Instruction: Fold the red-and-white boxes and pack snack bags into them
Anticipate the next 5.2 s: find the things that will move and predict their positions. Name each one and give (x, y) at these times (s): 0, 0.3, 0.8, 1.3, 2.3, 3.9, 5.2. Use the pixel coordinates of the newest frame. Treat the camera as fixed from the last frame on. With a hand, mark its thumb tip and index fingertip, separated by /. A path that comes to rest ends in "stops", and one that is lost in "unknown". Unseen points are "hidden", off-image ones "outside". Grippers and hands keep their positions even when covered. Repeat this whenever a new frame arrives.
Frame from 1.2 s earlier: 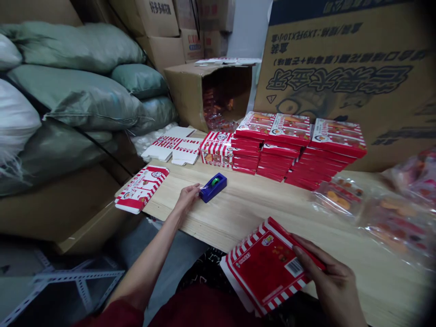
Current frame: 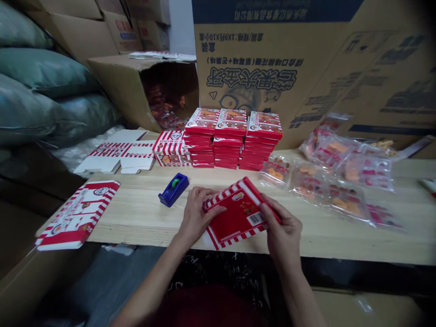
red-and-white striped box: (234, 214) (226, 226) (223, 216) (228, 214) (222, 216) (228, 223) (232, 259)
clear snack bag: (276, 170) (276, 170) (281, 168) (316, 176) (157, 231) (181, 221) hidden
left hand: (224, 206)/(217, 194) (219, 209)/(223, 209) (214, 202)/(214, 192) (220, 202)/(219, 191) (152, 241)/(150, 233) (184, 219)/(188, 208) (224, 230)/(226, 217)
right hand: (262, 205)/(263, 196) (254, 215)/(251, 213) (274, 184)/(274, 174) (342, 190)/(335, 196) (221, 236)/(207, 202) (220, 241)/(212, 204) (261, 225)/(245, 221)

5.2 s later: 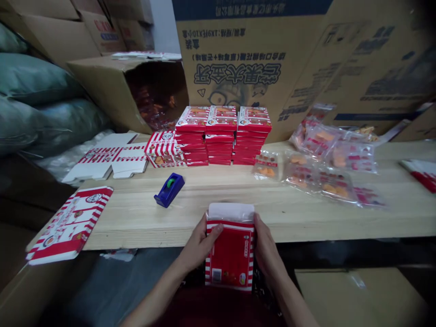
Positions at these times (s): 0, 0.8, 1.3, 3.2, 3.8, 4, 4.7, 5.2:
red-and-white striped box: (230, 250) (223, 263) (223, 265) (220, 261) stops
left hand: (220, 223)/(222, 211) (215, 229)/(217, 224) (214, 233)/(216, 227) (210, 230)/(211, 227) (211, 230)/(217, 224) (213, 227)/(219, 224) (210, 231)/(218, 229) (213, 232)/(219, 229)
right hand: (255, 215)/(240, 213) (240, 229)/(236, 227) (240, 234)/(240, 232) (247, 252)/(238, 233) (237, 233)/(230, 226) (235, 230)/(229, 226) (232, 236)/(223, 231) (230, 235)/(223, 228)

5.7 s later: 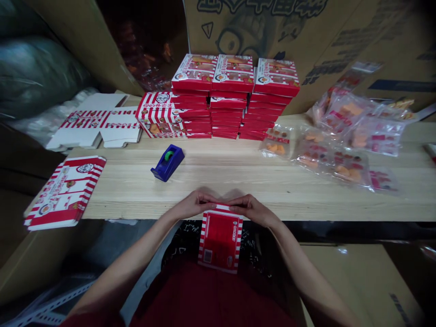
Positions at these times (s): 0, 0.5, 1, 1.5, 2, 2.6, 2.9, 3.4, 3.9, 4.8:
red-and-white striped box: (221, 238) (220, 237) (220, 237) (222, 244) (221, 239) (223, 240) (223, 241) (222, 240) (241, 193) (220, 181)
right hand: (229, 210)/(222, 204) (229, 207)/(221, 203) (231, 215)/(221, 208) (235, 224)/(223, 215) (234, 220)/(231, 209) (241, 221)/(237, 217) (236, 218)/(232, 215) (233, 225)/(227, 218) (258, 189)/(257, 181) (233, 186)/(226, 180)

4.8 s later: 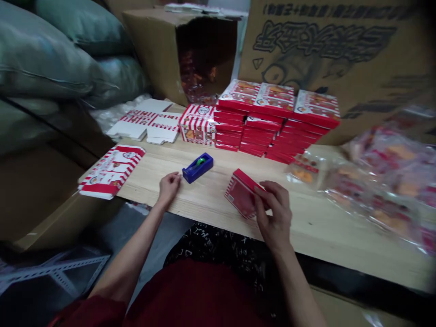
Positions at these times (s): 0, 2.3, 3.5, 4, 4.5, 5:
red-and-white striped box: (245, 193) (245, 89) stops
red-and-white striped box: (112, 171) (170, 162) (248, 231) (252, 228) (241, 236) (232, 250)
left hand: (185, 175)/(183, 181) (166, 167)/(170, 162) (240, 208)/(234, 187) (265, 241)/(258, 213) (247, 229)/(244, 213) (231, 212)/(231, 208)
right hand: (261, 200)/(256, 193) (239, 166)/(243, 147) (263, 229)/(262, 216) (259, 229)/(257, 219) (259, 235)/(257, 222) (249, 246)/(246, 232)

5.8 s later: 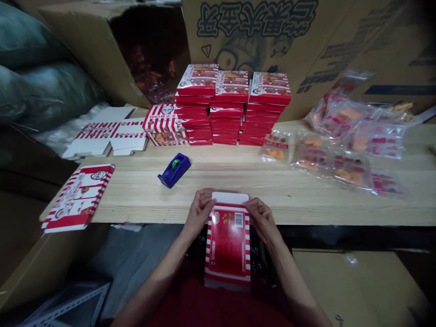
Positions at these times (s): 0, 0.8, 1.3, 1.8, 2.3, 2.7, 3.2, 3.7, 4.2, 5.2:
red-and-white striped box: (228, 241) (228, 249) (228, 247) (231, 251) (230, 247) (230, 253) (240, 255) (246, 257) (243, 255) (235, 247)
left hand: (216, 201)/(213, 196) (220, 212)/(226, 206) (219, 209)/(228, 204) (227, 212)/(233, 207) (226, 209)/(232, 207) (221, 227)/(235, 212) (224, 238)/(244, 227) (223, 245)/(243, 236) (226, 238)/(242, 230) (225, 224)/(234, 217)
right hand: (246, 205)/(249, 204) (243, 214)/(241, 211) (241, 209)/(233, 204) (241, 214)/(234, 210) (241, 211)/(232, 207) (247, 229)/(236, 215) (250, 228)/(241, 217) (257, 239)/(255, 232) (255, 244)/(251, 226) (251, 228)/(244, 218)

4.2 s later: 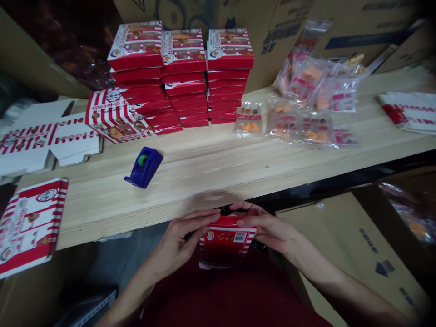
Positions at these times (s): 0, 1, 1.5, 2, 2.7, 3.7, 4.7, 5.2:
red-and-white striped box: (227, 240) (220, 233) (224, 234) (210, 225) (198, 206) (199, 190) (190, 189) (189, 190)
clear snack bag: (249, 119) (249, 119) (249, 119) (249, 119) (249, 119) (249, 119) (251, 110) (218, 180)
left hand: (208, 228)/(222, 215) (206, 213)/(214, 203) (177, 194)/(173, 180) (135, 171)/(132, 176) (125, 185)/(126, 192) (194, 172)/(188, 161) (179, 166)/(176, 158) (206, 186)/(205, 174)
right hand: (237, 225)/(232, 207) (232, 210)/(224, 201) (230, 202)/(223, 197) (225, 188)/(220, 181) (220, 178)/(220, 168) (220, 170)/(212, 155) (257, 126)/(251, 123) (256, 169)/(247, 166)

